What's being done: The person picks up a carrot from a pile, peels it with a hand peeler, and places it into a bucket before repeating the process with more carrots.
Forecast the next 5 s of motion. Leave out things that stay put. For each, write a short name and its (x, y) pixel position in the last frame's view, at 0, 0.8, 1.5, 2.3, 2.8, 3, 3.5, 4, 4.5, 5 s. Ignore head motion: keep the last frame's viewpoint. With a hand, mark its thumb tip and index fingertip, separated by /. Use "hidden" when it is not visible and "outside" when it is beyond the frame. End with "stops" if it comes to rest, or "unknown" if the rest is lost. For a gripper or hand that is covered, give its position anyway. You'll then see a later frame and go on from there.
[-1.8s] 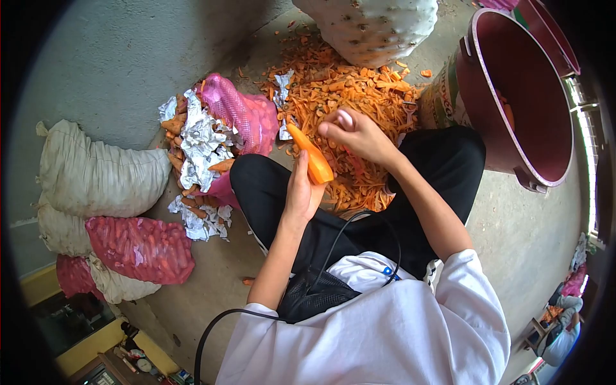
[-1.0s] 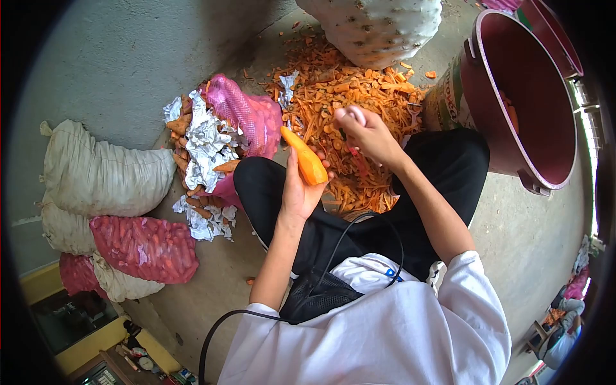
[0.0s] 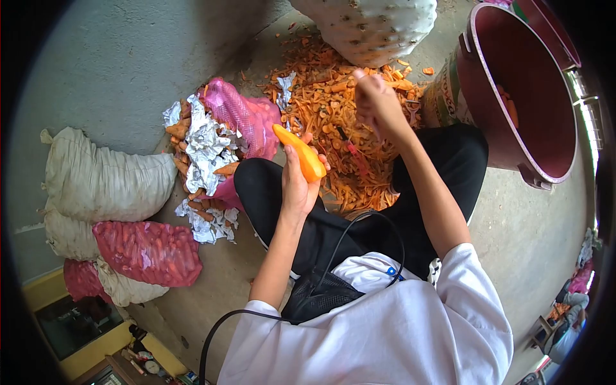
peeled orange carrot: (302, 155) (303, 154) (308, 157) (297, 150) (300, 151) (299, 151) (308, 156) (317, 156) (322, 162) (320, 156)
pink hand peeler: (375, 104) (331, 129) (362, 113) (363, 107) (349, 99) (353, 103) (332, 142) (332, 150) (341, 134) (333, 154)
left hand: (284, 149)/(307, 136) (287, 139)/(298, 141) (294, 141)/(307, 143) (283, 138)/(305, 134) (286, 140)/(308, 132) (286, 139)/(308, 132) (292, 144)/(312, 138) (307, 141)/(326, 135) (307, 143)/(331, 144) (314, 147)/(327, 137)
right hand: (358, 74)/(364, 100) (350, 84)/(355, 116) (374, 65)/(384, 90) (346, 78)/(348, 92) (331, 101)/(339, 91) (338, 91)/(345, 91) (338, 80)/(335, 110) (338, 87)/(336, 119) (358, 65)/(354, 97) (331, 90)/(336, 122)

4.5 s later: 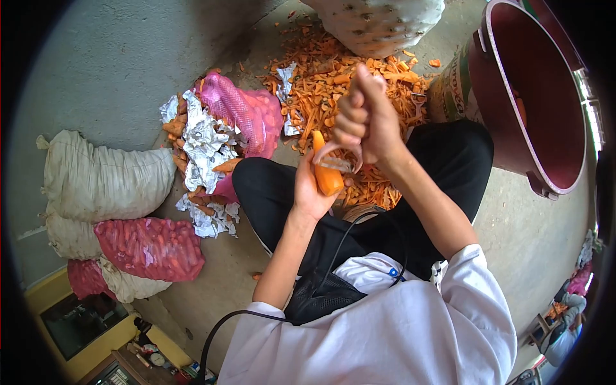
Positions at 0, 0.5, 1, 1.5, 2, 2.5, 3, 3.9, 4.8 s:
peeled orange carrot: (324, 167) (321, 161) (324, 164) (325, 165) (327, 164) (353, 120) (347, 124) (308, 136) (346, 175)
pink hand peeler: (345, 144) (336, 165) (353, 118) (355, 109) (341, 146) (408, 81) (384, 103) (337, 146) (362, 187)
left hand: (308, 146)/(334, 148) (315, 151)/(329, 140) (309, 151)/(331, 153) (314, 154)/(335, 155) (312, 151)/(331, 148) (300, 140)/(308, 137) (296, 137)/(303, 136) (290, 123)/(314, 124) (331, 154)/(361, 151)
right hand: (366, 66)/(360, 102) (334, 94)/(340, 129) (378, 49)/(374, 81) (375, 52)/(377, 84) (354, 73)/(359, 105) (423, 37)/(413, 49) (361, 120)/(362, 119) (316, 146)/(323, 158) (383, 89)/(377, 149)

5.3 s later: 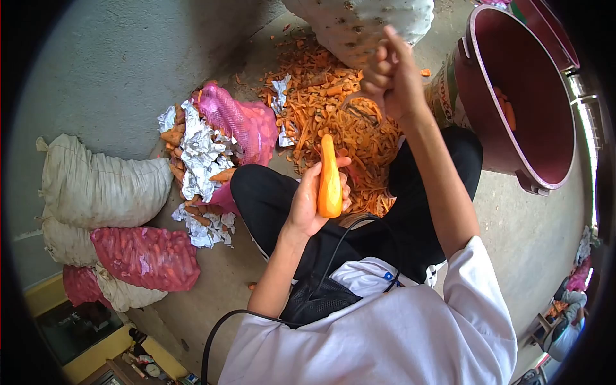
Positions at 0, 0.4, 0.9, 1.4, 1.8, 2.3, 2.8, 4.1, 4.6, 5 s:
peeled orange carrot: (329, 179) (323, 170) (332, 185) (329, 194) (326, 190) (324, 184) (315, 181) (296, 162) (317, 158) (326, 156)
pink hand peeler: (368, 96) (339, 164) (371, 85) (338, 192) (346, 125) (332, 172) (372, 81) (359, 100) stops
red-handled knife: (352, 171) (352, 171) (352, 171) (352, 171) (352, 171) (352, 171) (352, 171) (333, 122) (343, 151) (362, 167)
left hand: (315, 160)/(347, 158) (311, 163)/(330, 161) (316, 176)/(344, 169) (307, 171)/(338, 165) (307, 178)/(335, 183) (306, 170)/(333, 173) (298, 176)/(324, 176) (305, 146)/(305, 154) (322, 158)/(315, 159) (334, 156)/(327, 158)
right hand: (390, 33)/(385, 61) (361, 86)/(357, 123) (396, 28)/(393, 58) (335, 112)/(345, 154) (357, 56)/(362, 91) (340, 90)/(351, 128) (376, 43)/(375, 58) (328, 118)/(334, 123) (342, 158)/(352, 155) (356, 164)/(362, 161)

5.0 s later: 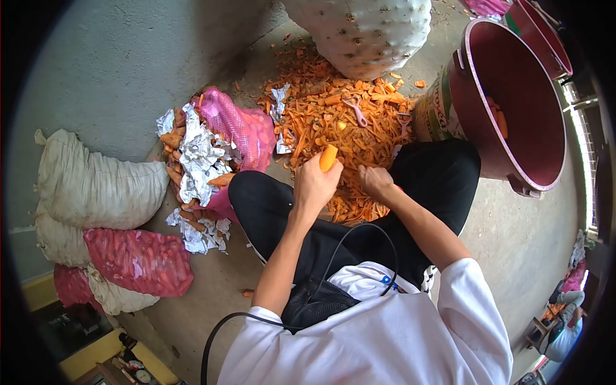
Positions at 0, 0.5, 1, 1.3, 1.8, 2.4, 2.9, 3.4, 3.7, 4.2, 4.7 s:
peeled orange carrot: (326, 162) (326, 163) (336, 161) (411, 86) hidden hidden hidden hidden hidden hidden hidden
red-handled knife: (360, 173) (335, 148) (343, 138) (394, 95) (491, 88) (355, 82) (361, 100) (358, 106) (351, 107) (358, 145) (337, 151)
crumpled white paper: (201, 157) (201, 157) (201, 157) (201, 157) (200, 149) (156, 233) (211, 250) stops
thick unpeeled carrot: hidden hidden hidden hidden hidden (191, 169) (198, 152) (200, 161) (200, 169) (320, 160) (317, 157)
left hand: (334, 160)/(328, 163) (336, 170)/(326, 163) (344, 176)/(332, 153) (240, 142)/(237, 135) (210, 168)/(197, 153) (158, 248)/(148, 242) (200, 151)/(192, 151) (204, 161)/(205, 160) (215, 170)/(208, 162) (335, 160)/(322, 150) (334, 157)/(319, 149)
right hand: (354, 171)/(359, 168) (325, 162)/(335, 152) (335, 141)/(339, 143) (435, 72)/(428, 73) (507, 68)/(515, 75) (371, 91)/(376, 84) (369, 110)/(379, 99) (362, 114)/(373, 104) (358, 112)/(362, 107) (343, 152)/(356, 151) (315, 175)/(346, 163)

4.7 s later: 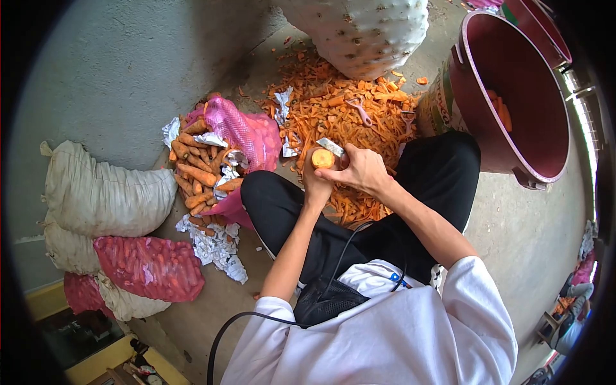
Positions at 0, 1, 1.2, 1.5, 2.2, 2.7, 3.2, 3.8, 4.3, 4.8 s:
red-handled knife: (341, 153) (329, 165) (331, 161) (358, 166) (338, 152) (333, 159) (332, 154) (363, 146) stops
thick unpeeled carrot: (322, 160) (317, 156) (309, 155) (311, 157) (325, 159) (325, 159) (321, 160) (318, 166) (314, 157) (316, 148)
left hand: (338, 159)/(324, 151) (323, 159)/(314, 154) (323, 153)/(308, 148) (325, 153)/(307, 148) (335, 165)/(318, 152) (331, 165)/(322, 157) (332, 164)/(320, 156) (335, 164)/(327, 161) (326, 150)/(314, 139) (304, 141)/(308, 134)
right hand: (320, 178)/(350, 164) (314, 169)/(338, 170) (318, 160)/(330, 166) (350, 123)/(335, 143) (316, 172)/(349, 160) (318, 169)/(346, 167) (325, 156)/(341, 169) (358, 149)/(362, 145) (361, 115)/(370, 112) (360, 115)/(369, 112)

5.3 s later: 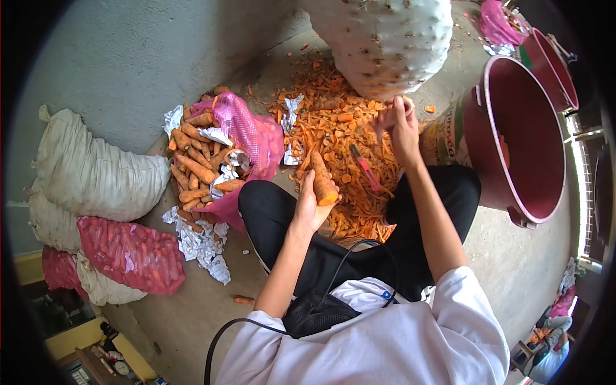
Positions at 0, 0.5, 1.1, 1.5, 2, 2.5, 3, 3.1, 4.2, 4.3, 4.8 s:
pink hand peeler: (387, 120) (365, 227) (375, 237) (369, 232) (376, 222) (360, 207) (376, 177) (371, 203) (371, 211) (369, 216) (365, 220)
thick unpeeled carrot: (322, 180) (341, 207) (349, 212) (341, 209) (351, 217) (346, 224) (341, 201) (342, 198) (335, 196) (335, 196) (342, 200)
left hand: (310, 170)/(329, 172) (322, 194)/(351, 207) (328, 200)/(356, 213) (332, 201)/(344, 213) (344, 206)/(356, 203) (336, 202)/(354, 206) (329, 186)/(346, 189) (332, 188)/(344, 193) (322, 189)/(340, 191) (321, 191)/(338, 200) (330, 197)/(341, 205)
right hand: (400, 100)/(392, 107) (387, 162)/(380, 185) (395, 169)/(391, 193) (385, 168)/(385, 192) (385, 161)/(388, 186) (361, 146)/(365, 163) (384, 121)/(383, 144) (372, 142)/(374, 166) (375, 148)/(367, 167) (368, 155)/(365, 180) (357, 161)/(363, 183)

